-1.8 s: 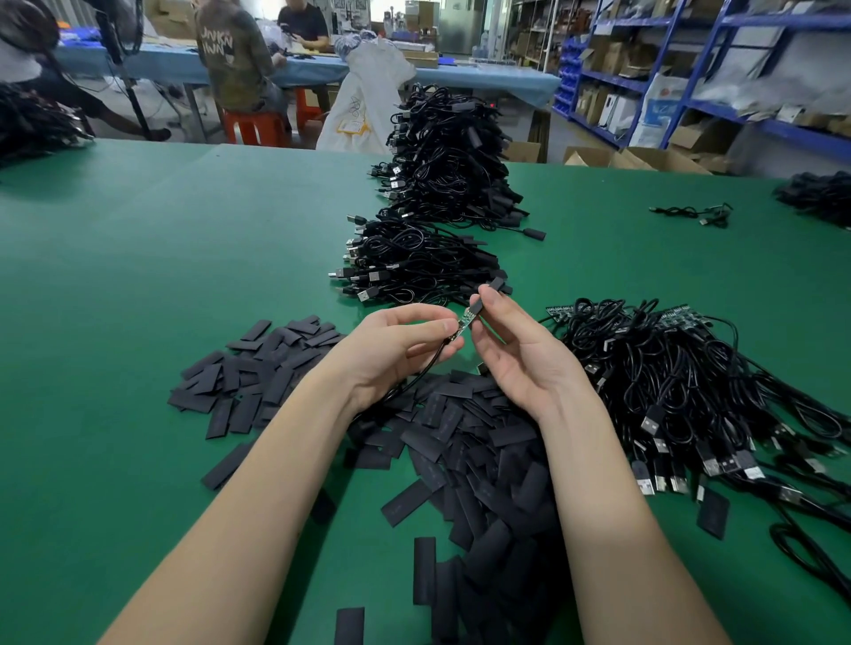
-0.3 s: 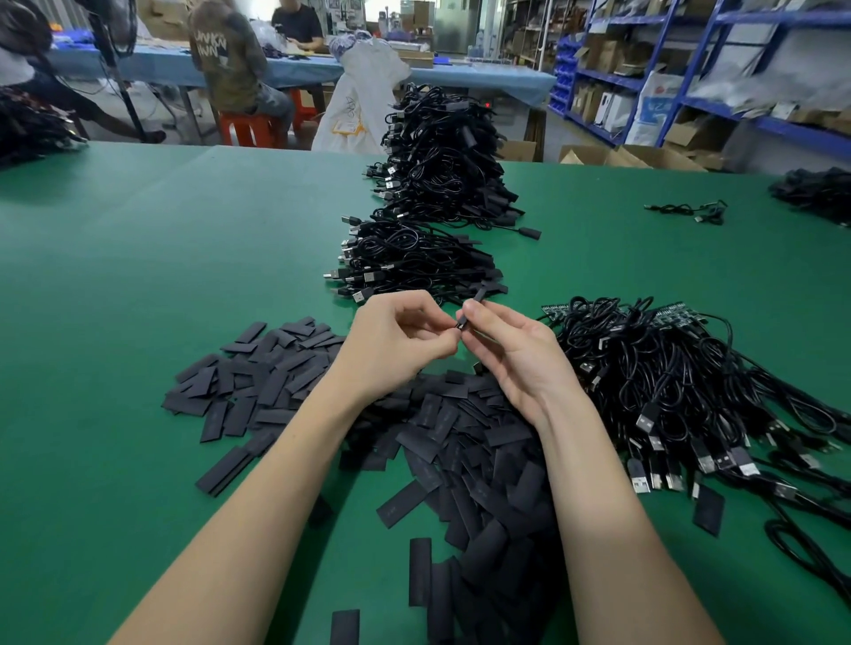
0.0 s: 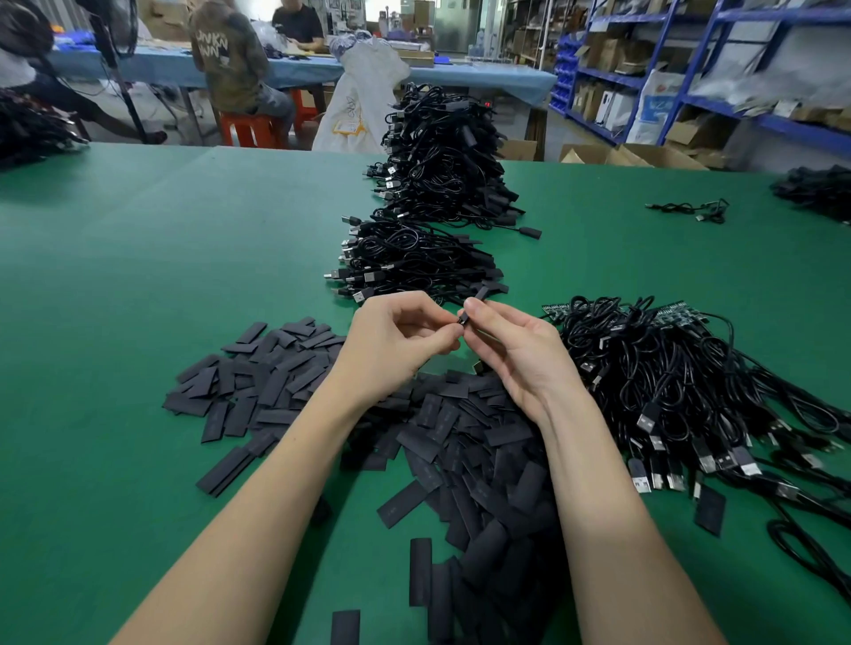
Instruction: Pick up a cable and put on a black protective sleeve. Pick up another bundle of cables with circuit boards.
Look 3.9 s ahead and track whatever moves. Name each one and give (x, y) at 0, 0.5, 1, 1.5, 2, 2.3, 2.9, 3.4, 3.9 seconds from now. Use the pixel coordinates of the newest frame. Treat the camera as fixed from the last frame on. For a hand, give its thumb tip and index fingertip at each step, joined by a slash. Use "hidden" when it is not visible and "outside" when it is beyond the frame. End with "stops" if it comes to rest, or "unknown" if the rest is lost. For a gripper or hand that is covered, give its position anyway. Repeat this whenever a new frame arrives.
black USB cable: (459, 323) (464, 322) (462, 317) (462, 316) (448, 261) (424, 234) hidden hidden hidden
black protective sleeve: (472, 305) (476, 301) (472, 298) (477, 298) (499, 235) (474, 242) stops
cable bundle with circuit board strip: (596, 351) (596, 351) (596, 351) (596, 351) (596, 351) (596, 351) (596, 351) (596, 351) (581, 335)
left hand: (460, 332)/(455, 329) (458, 332)/(454, 331) (456, 325)/(453, 324) (462, 328)/(453, 318) (435, 264)/(446, 261) (426, 186)/(443, 183) (441, 353)/(435, 353) (460, 370)/(451, 385) (530, 299)/(534, 309)
right hand: (469, 304)/(465, 304) (470, 298)/(478, 281) (464, 298)/(471, 280) (471, 297)/(478, 280) (529, 285)/(518, 286) (490, 309)/(478, 316) (454, 341)/(452, 347) (466, 329)/(460, 339) (565, 315)/(558, 313)

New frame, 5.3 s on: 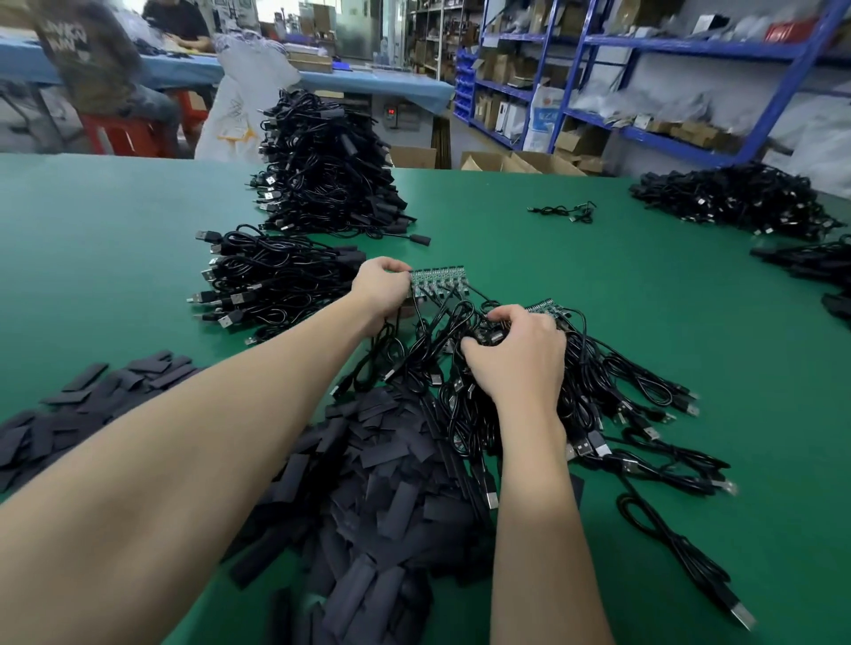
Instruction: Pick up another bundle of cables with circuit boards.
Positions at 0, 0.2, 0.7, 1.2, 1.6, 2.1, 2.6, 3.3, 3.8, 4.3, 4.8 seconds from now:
cable bundle with circuit board strip: (433, 332) (423, 322) (418, 322) (403, 300) (395, 281) (417, 251) (415, 262) (300, 285) (239, 391) (197, 436) (196, 442)
left hand: (404, 276)/(410, 274) (391, 261)/(400, 255) (410, 267)/(411, 267) (394, 238)/(396, 243) (377, 232)/(399, 235) (363, 330)/(378, 330) (377, 349)/(399, 323) (256, 260)/(296, 290) (241, 301)/(248, 313) (222, 337)/(212, 352) (197, 379)/(185, 378)
right hand: (472, 331)/(490, 311) (495, 335)/(496, 311) (478, 324)/(500, 306) (374, 303)/(475, 255) (354, 317)/(442, 245) (398, 271)/(458, 215) (393, 282)/(454, 230) (272, 301)/(349, 287) (183, 357)/(250, 382) (184, 376)/(215, 412) (281, 348)/(285, 354)

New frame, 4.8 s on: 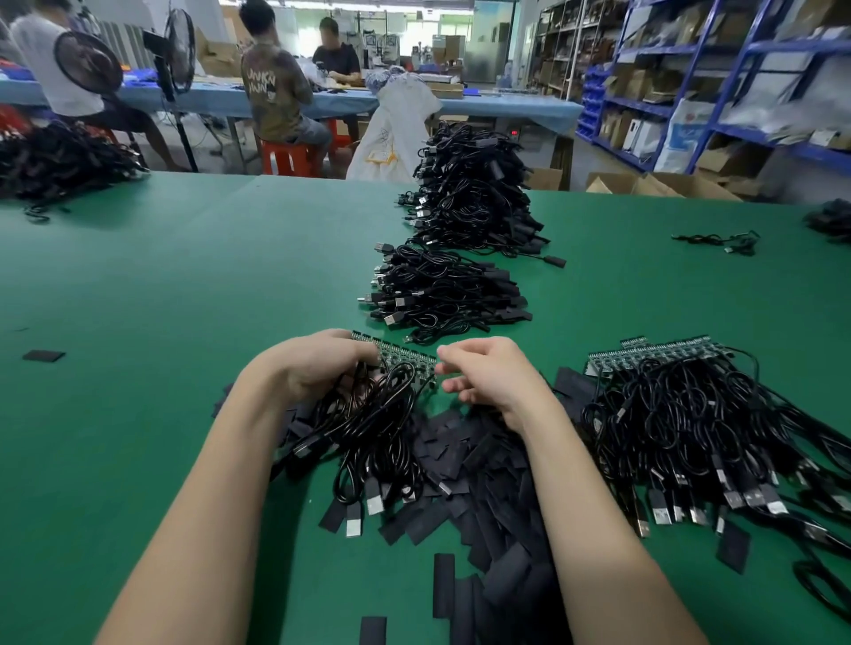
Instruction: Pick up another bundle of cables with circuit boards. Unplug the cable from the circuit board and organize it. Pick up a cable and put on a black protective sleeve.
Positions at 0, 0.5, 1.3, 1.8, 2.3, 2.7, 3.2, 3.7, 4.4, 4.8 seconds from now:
cable bundle with circuit board strip: (372, 416) (374, 420) (388, 435) (390, 439) (399, 458) stops
black USB cable: hidden (428, 391) (431, 389) (429, 381) (452, 393) (447, 400) stops
black protective sleeve: hidden hidden hidden hidden hidden (485, 396) (495, 380) (499, 376) (496, 373) (503, 362)
left hand: (373, 366)/(367, 363) (394, 338)/(352, 366) (447, 306)/(420, 348) (426, 294)/(413, 343) (461, 348)/(468, 341) (450, 359)/(458, 352) (458, 357)/(462, 354) (461, 359)/(466, 358) (462, 361)/(466, 360) (466, 365)/(469, 362)
right hand: (440, 350)/(441, 355) (435, 355)/(445, 355) (435, 351)/(442, 349) (431, 332)/(435, 332) (477, 348)/(471, 341) (483, 407)/(482, 392) (504, 385)/(500, 380) (494, 398)/(508, 387) (488, 395)/(491, 371) (485, 378)/(481, 372)

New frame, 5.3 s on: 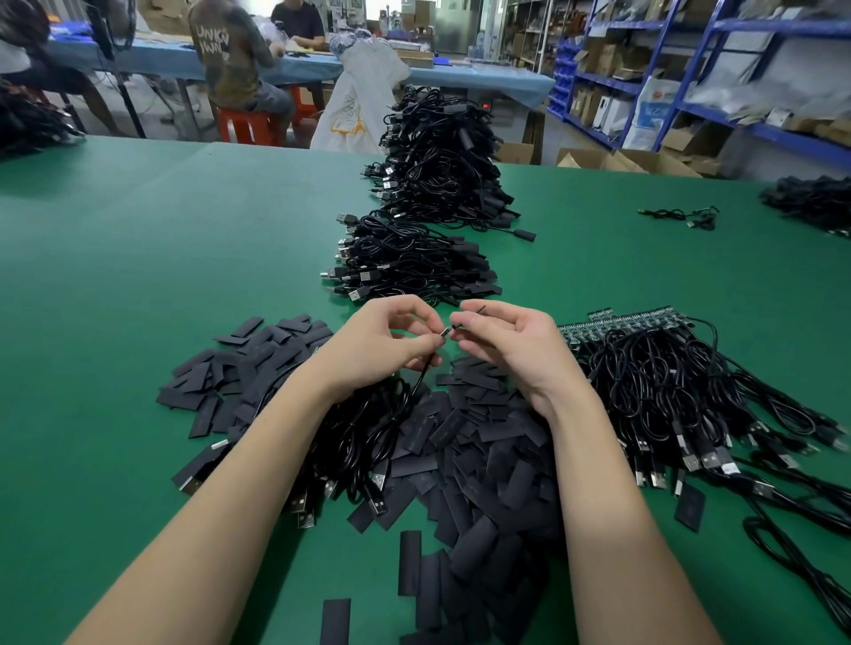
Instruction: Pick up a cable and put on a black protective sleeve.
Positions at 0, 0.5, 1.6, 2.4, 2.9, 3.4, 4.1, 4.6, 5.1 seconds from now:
black USB cable: (419, 379) (421, 378) (420, 378) (414, 375) (417, 372) (412, 365) stops
left hand: (440, 337)/(438, 336) (439, 341)/(437, 336) (441, 340)/(438, 336) (432, 330)/(430, 318) (445, 332)/(446, 326) (448, 326)/(446, 320) (445, 327)/(439, 318) (446, 327)/(440, 321) (446, 327)/(440, 325)
right hand: (458, 318)/(458, 309) (467, 313)/(461, 309) (460, 317)/(453, 314) (448, 304)/(450, 312) (468, 303)/(466, 301) (470, 305)/(470, 299) (462, 307)/(463, 301) stops

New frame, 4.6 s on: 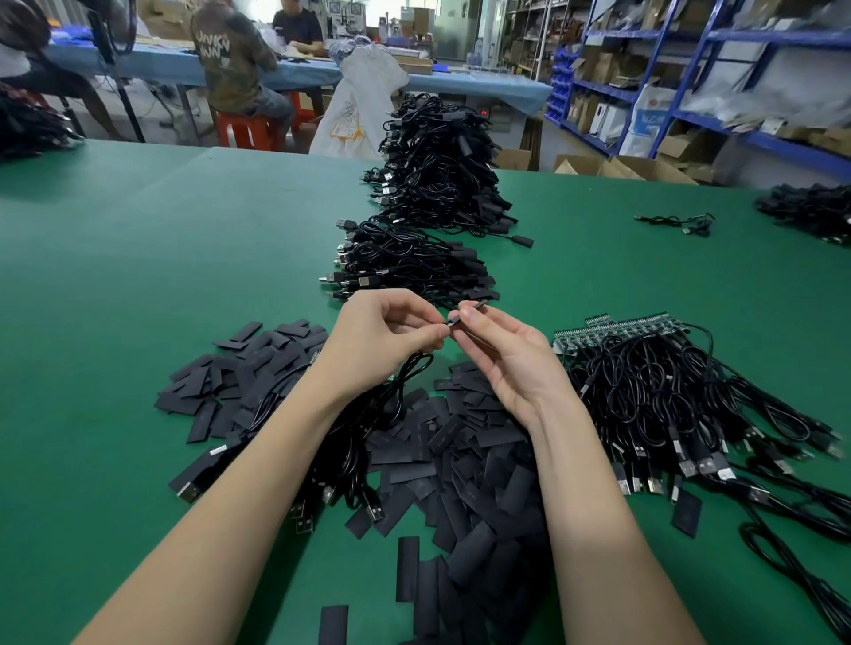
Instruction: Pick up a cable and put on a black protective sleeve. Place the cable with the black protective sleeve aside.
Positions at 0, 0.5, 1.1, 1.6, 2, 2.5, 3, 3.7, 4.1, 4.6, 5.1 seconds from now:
cable bundle with circuit board strip: (342, 447) (342, 447) (342, 447) (342, 447) (342, 447) (342, 447) (342, 447) (329, 428) (331, 430) (339, 435) (349, 435)
black USB cable: (410, 370) (409, 369) (414, 368) (411, 366) (421, 357) (412, 261) (414, 257) hidden hidden hidden hidden
black protective sleeve: (468, 313) (466, 308) (460, 299) (457, 302) (473, 286) hidden hidden hidden hidden hidden hidden
left hand: (446, 332)/(440, 326) (445, 332)/(440, 330) (445, 331)/(435, 321) (447, 325)/(433, 321) (446, 324)/(441, 335) (432, 217)/(443, 219) (427, 221)/(429, 208) (394, 315)/(367, 347) (405, 283)/(364, 336) (401, 279)/(390, 331) (426, 356)/(428, 339)
right hand: (463, 312)/(459, 307) (457, 309)/(454, 307) (454, 302)/(462, 282) (449, 308)/(459, 287) (479, 288)/(489, 274) (504, 295)/(500, 296) (492, 296)/(486, 297) (382, 351)/(391, 350) (379, 347)/(389, 344) (400, 335)/(408, 329) (465, 355)/(468, 348)

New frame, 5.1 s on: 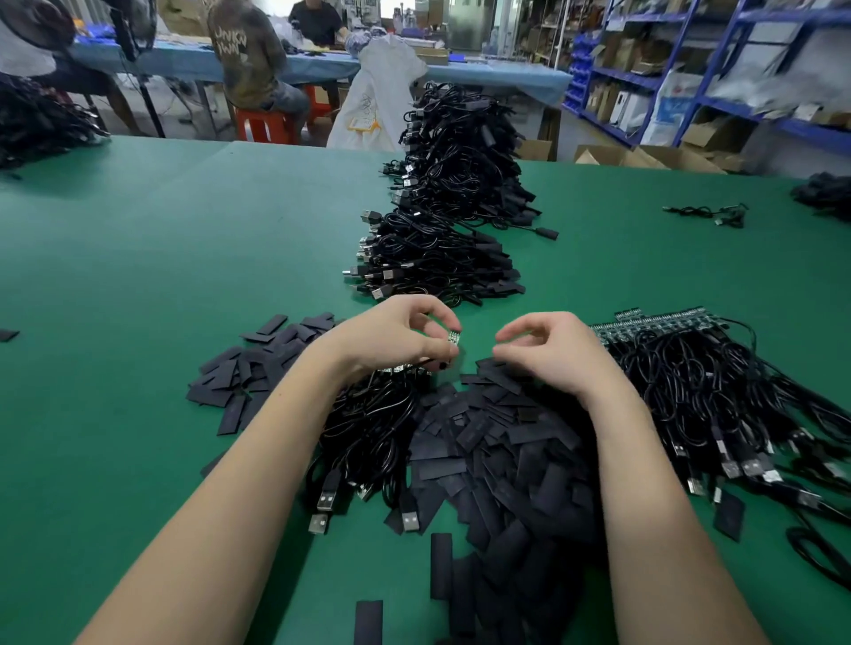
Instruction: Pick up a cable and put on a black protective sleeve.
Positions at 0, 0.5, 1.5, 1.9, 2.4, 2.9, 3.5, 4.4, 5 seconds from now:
black USB cable: (428, 363) (438, 356) (449, 351) (448, 346) (451, 349) (469, 341) (472, 332) (479, 319) (481, 308)
black protective sleeve: hidden (488, 361) (484, 332) (478, 332) (491, 320) (503, 303) (500, 299) (512, 300) (499, 294)
left hand: (454, 352)/(456, 334) (452, 359)/(453, 320) (455, 360)/(451, 334) (451, 352)/(453, 327) (455, 357)/(451, 324) (461, 349)/(457, 315) (466, 341)/(455, 304) (478, 326)/(471, 318) (479, 314)/(475, 311)
right hand: (493, 351)/(495, 344) (495, 374)/(495, 371) (482, 325)/(486, 324) (476, 327)/(484, 323) (480, 316)/(493, 308) (495, 302)/(498, 300) (490, 299)/(495, 294) (507, 294)/(507, 293) (491, 293)/(492, 292)

